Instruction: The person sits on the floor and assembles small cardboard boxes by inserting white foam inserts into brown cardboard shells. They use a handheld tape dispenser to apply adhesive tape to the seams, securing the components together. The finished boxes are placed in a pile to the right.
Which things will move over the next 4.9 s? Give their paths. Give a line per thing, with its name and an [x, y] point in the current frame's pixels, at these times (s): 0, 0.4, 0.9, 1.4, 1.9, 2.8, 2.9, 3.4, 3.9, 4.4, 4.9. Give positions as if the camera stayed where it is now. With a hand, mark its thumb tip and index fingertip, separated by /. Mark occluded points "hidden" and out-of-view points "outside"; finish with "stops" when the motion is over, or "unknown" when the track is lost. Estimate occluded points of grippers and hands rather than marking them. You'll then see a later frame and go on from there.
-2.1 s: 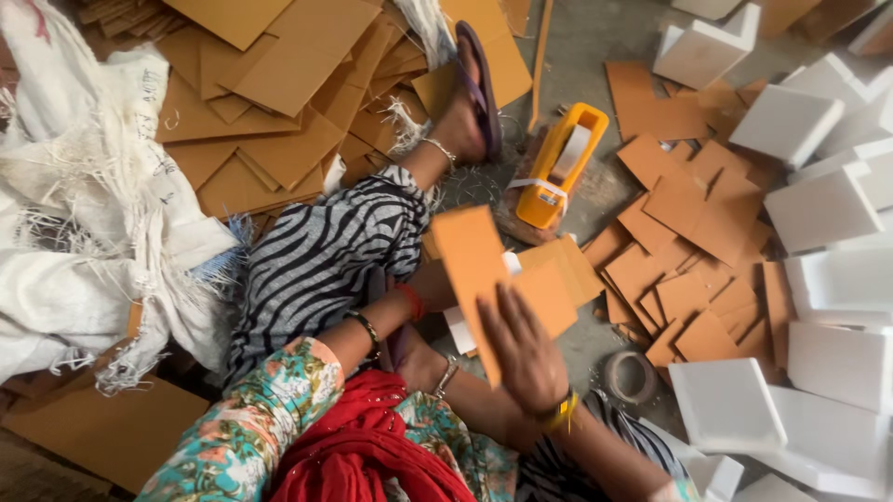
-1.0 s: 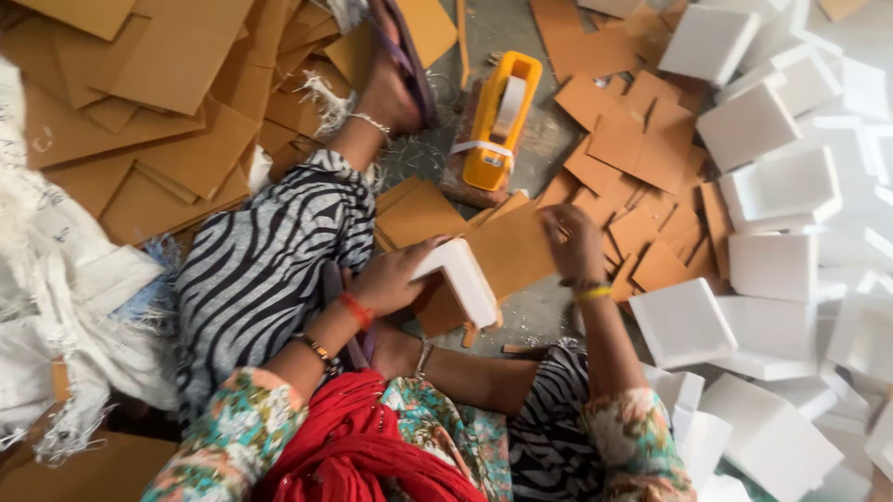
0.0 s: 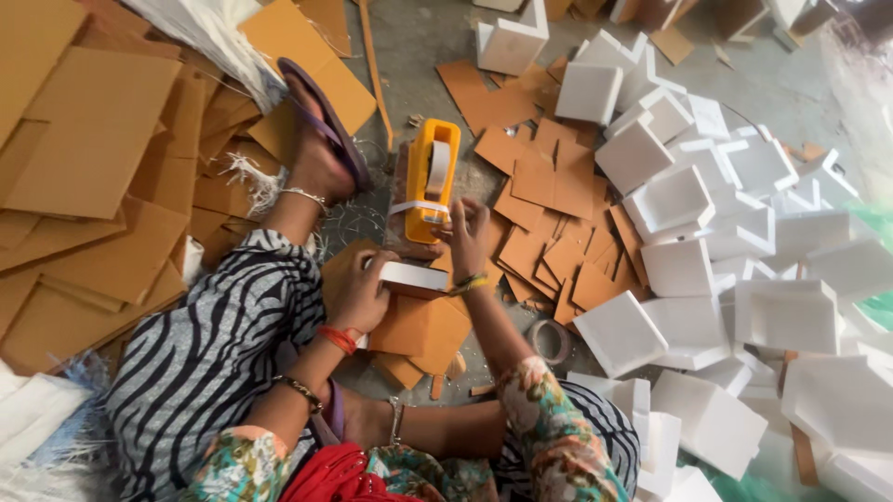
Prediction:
white foam corner piece: [413, 278] [410, 274] [414, 269] [412, 286] [399, 290] [411, 284] [414, 280] [405, 278] [413, 277] [438, 347] [369, 278]
tan L-shaped cardboard shell: [426, 259] hidden hidden hidden [401, 259] hidden hidden hidden hidden [421, 302] [426, 271]
left hand: [381, 288]/[393, 257] [379, 287]/[390, 256] [382, 280]/[395, 253] [379, 297]/[395, 268] [361, 301]/[371, 274] [400, 287]/[404, 267] [400, 283]/[405, 264] [400, 289]/[398, 260] [396, 287]/[409, 260] [403, 341]/[425, 335] [345, 260]/[340, 256]
right hand: [459, 208]/[459, 206] [427, 182]/[437, 197] [424, 298]/[446, 299] [423, 251]/[422, 251] [446, 272]/[434, 263] [439, 205]/[438, 213] [428, 193]/[432, 207] [412, 293]/[420, 311] [426, 230]/[418, 238] [450, 290]/[442, 280] [410, 293]/[415, 265]

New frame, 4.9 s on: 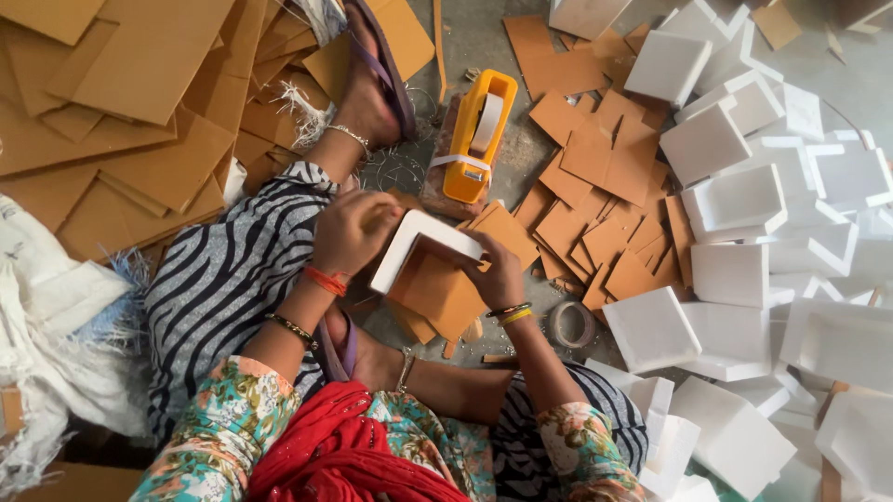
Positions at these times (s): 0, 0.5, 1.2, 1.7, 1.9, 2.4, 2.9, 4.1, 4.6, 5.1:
white foam corner piece: [419, 234] [452, 251] [455, 242] [462, 242] [472, 267] [510, 253] [401, 229] [439, 239] [444, 249] [487, 289]
orange L-shaped cardboard liner: [430, 279] [424, 289] [430, 285] [438, 285] [448, 297] [461, 289] hidden hidden hidden hidden
tan L-shaped cardboard shell: [474, 240] hidden hidden hidden hidden [417, 228] [439, 265] [472, 279] [467, 289] [476, 347]
left hand: [403, 212]/[397, 207] [446, 249]/[451, 233] [449, 252]/[454, 225] [449, 245]/[461, 226] [457, 254]/[468, 248] [444, 242]/[438, 197] [420, 245]/[409, 198] [467, 268]/[449, 222] [465, 282]/[462, 226] [459, 359]/[502, 311]
right hand: [456, 258]/[466, 232] [490, 163]/[489, 172] [456, 265]/[471, 259] [482, 201]/[476, 205] [478, 251]/[471, 248] [529, 246]/[499, 222] [486, 230]/[481, 229] [478, 189]/[480, 207] [492, 214]/[479, 226] [507, 275]/[503, 248]

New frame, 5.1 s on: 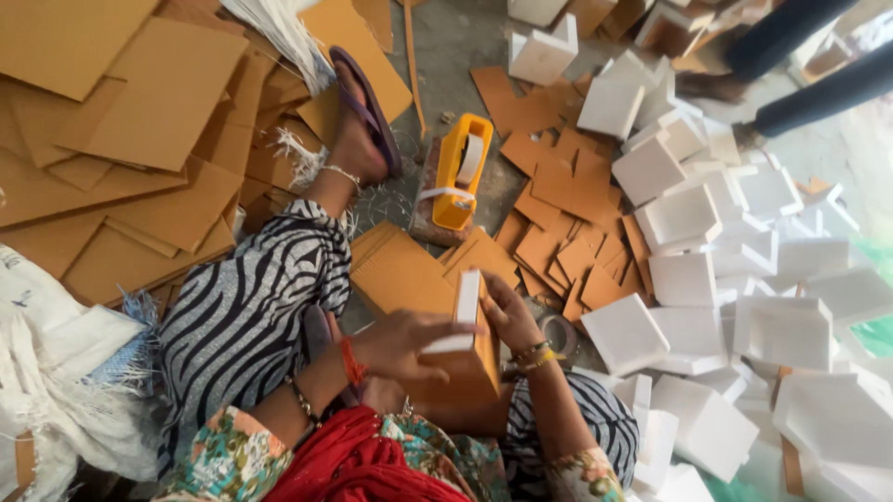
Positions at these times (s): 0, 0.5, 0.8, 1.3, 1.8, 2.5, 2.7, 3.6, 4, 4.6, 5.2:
white foam corner piece: [465, 312] [447, 323] [444, 315] [443, 308] hidden hidden hidden hidden hidden hidden hidden
tan L-shaped cardboard shell: [460, 370] [447, 374] [444, 370] [447, 360] [589, 330] hidden hidden hidden hidden hidden hidden
white foam corner piece: [625, 335] [625, 335] [625, 335] [625, 335] [625, 335] [625, 335] [606, 332] [531, 274] [451, 317] [456, 317] [429, 323]
left hand: [446, 383]/[482, 330] [454, 360]/[461, 329] [451, 354]/[454, 324] [439, 370]/[458, 315] [389, 244]/[392, 231] [397, 285]/[397, 277] [394, 287]/[392, 281] [389, 295]/[387, 285] [404, 283]/[415, 280] [373, 312]/[358, 260] [421, 328]/[411, 280]
right hand: [482, 299]/[474, 274] [479, 301]/[461, 309] [475, 299]/[459, 313] [476, 289]/[459, 304] [522, 304]/[513, 303] [651, 286]/[673, 268] [621, 322]/[645, 334] [570, 277]/[559, 270] [476, 319]/[489, 298] [489, 324]/[491, 271] [446, 330]/[447, 275]

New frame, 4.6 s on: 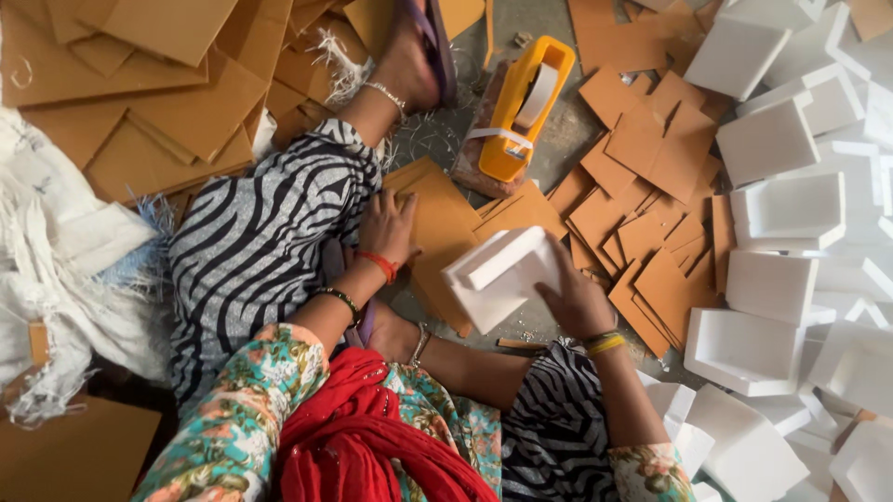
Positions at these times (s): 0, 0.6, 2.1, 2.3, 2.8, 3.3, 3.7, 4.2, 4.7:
white foam corner piece: [502, 276] [481, 276] [446, 298] [444, 300] [459, 272] [478, 235] [500, 253] [487, 276] [476, 237]
orange L-shaped cardboard liner: hidden hidden [494, 274] [493, 264] [445, 252] [464, 288] [454, 286] [448, 302] [455, 276]
tan L-shaped cardboard shell: [446, 237] [446, 237] [446, 237] [446, 237] [446, 237] [446, 237] [446, 237] [517, 258] [483, 221]
left hand: [420, 249]/[414, 193] [465, 276]/[464, 224] [448, 254]/[446, 240] [445, 261]/[443, 247] [416, 233]/[411, 218] [470, 244]/[473, 215] [477, 241]/[478, 211] [442, 272]/[467, 225] [435, 246]/[445, 198]
right hand: [537, 287]/[553, 231] [490, 283]/[503, 227] [503, 365]/[484, 280] [515, 328]/[485, 274] [475, 304]/[444, 271] [460, 333]/[452, 285] [443, 327]/[454, 266] [553, 245]/[557, 240] [490, 257]/[499, 235]

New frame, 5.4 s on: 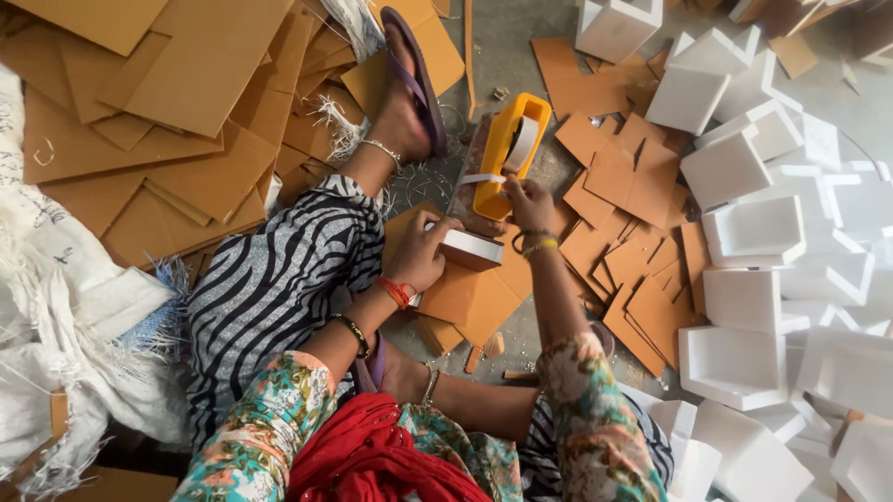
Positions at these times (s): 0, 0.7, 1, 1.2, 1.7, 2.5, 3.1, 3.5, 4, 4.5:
white foam corner piece: [470, 245] [472, 245] [471, 247] [484, 267] [454, 208] [476, 258] [477, 252] [477, 253] [478, 261] [475, 260]
orange L-shaped cardboard liner: [452, 287] [450, 287] [451, 289] [460, 301] [452, 251] [447, 295] [449, 294] [450, 294] [468, 293] [445, 304]
tan L-shaped cardboard shell: hidden hidden hidden hidden [510, 195] hidden hidden hidden [474, 244] hidden
left hand: [435, 254]/[458, 227] [437, 249]/[468, 226] [438, 253]/[468, 231] [450, 268]/[481, 251] [410, 237]/[409, 205] [465, 258]/[476, 242] [461, 258]/[476, 237] [460, 256]/[475, 242] [447, 264]/[468, 253] [473, 266]/[482, 237]
right hand: [511, 180]/[507, 188] [469, 267]/[496, 252] [499, 212]/[492, 218] [498, 262]/[489, 255] [489, 263]/[499, 246] [525, 163]/[526, 182] [472, 276]/[494, 262] [493, 214]/[487, 219] [499, 264]/[495, 254] [472, 273]/[484, 248]

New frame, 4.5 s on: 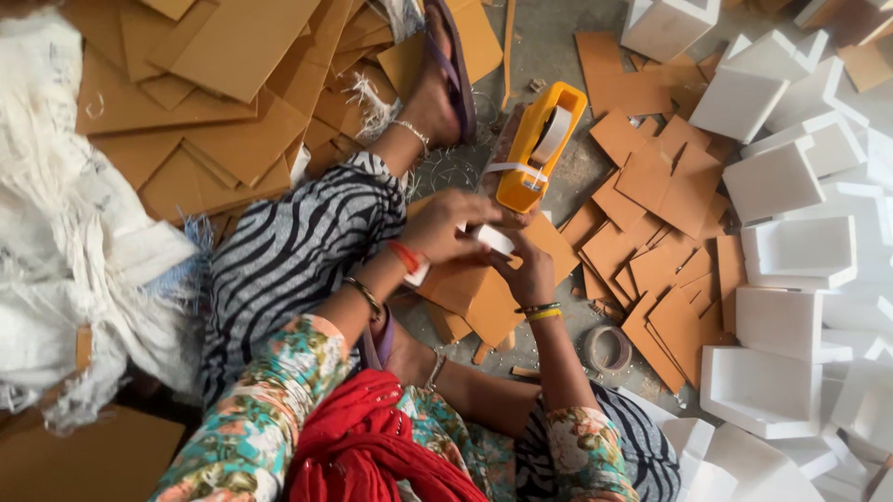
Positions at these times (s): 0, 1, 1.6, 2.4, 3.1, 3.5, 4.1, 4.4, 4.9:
white foam corner piece: [488, 241] [489, 246] [498, 245] [506, 235] [463, 214] [474, 217] [476, 228] [479, 228] [501, 277]
orange L-shaped cardboard liner: [455, 283] [453, 286] [463, 277] [476, 251] hidden hidden hidden hidden hidden
tan L-shaped cardboard shell: hidden hidden hidden [532, 260] [493, 259] [498, 258] [503, 268] [502, 272] [519, 302]
left hand: [486, 246]/[496, 217] [475, 252]/[491, 231] [473, 233]/[497, 229] [463, 212]/[433, 181] [477, 230]/[475, 197] [489, 227]/[485, 202] [500, 251]/[484, 210] [501, 256]/[491, 212] [478, 343]/[513, 291]
right hand: [484, 255]/[499, 231] [486, 270]/[499, 284] [515, 230]/[509, 226] [557, 240]/[541, 228] [558, 149]/[551, 161] [540, 200]/[535, 208] [518, 191]/[531, 200] [515, 204]/[526, 210] [519, 286]/[547, 262]

